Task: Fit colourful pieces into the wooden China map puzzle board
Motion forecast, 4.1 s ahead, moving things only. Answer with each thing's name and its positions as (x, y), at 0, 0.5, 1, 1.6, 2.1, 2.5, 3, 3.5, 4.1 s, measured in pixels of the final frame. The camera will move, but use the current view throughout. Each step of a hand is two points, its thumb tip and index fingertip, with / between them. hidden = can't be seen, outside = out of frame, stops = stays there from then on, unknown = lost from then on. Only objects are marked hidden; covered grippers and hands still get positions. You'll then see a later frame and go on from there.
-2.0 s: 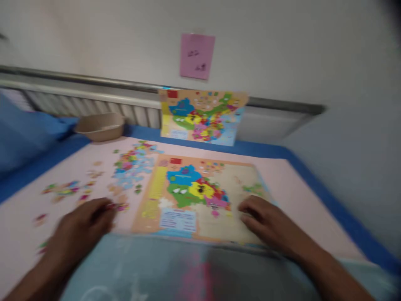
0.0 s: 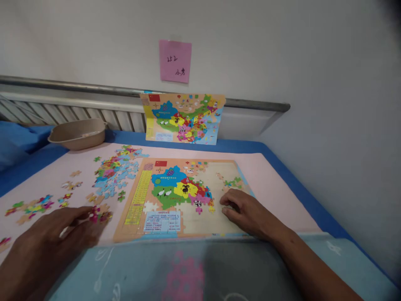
right hand: (226, 207)/(223, 207) (227, 208)/(225, 209) (227, 208)/(225, 208) (227, 208)/(225, 208) (227, 209)/(225, 208) (227, 209)/(226, 208) (227, 209)/(225, 208) (228, 201)/(226, 206) (233, 192)/(228, 194)

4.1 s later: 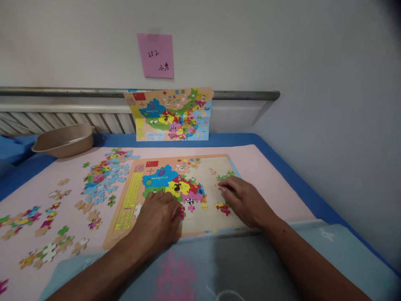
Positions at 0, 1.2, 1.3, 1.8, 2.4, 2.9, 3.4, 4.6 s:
left hand: (178, 212)/(178, 216) (176, 214)/(177, 221) (177, 214)/(177, 221) (177, 215)/(178, 219) (177, 217)/(177, 220) (177, 214)/(177, 220) (177, 215)/(178, 222) (176, 214)/(176, 224)
right hand: (223, 187)/(219, 189) (229, 181)/(224, 184) (228, 181)/(223, 184) (226, 180)/(222, 183) (225, 181)/(221, 184) (224, 182)/(220, 184) (225, 183)/(221, 184) (247, 169)/(241, 169)

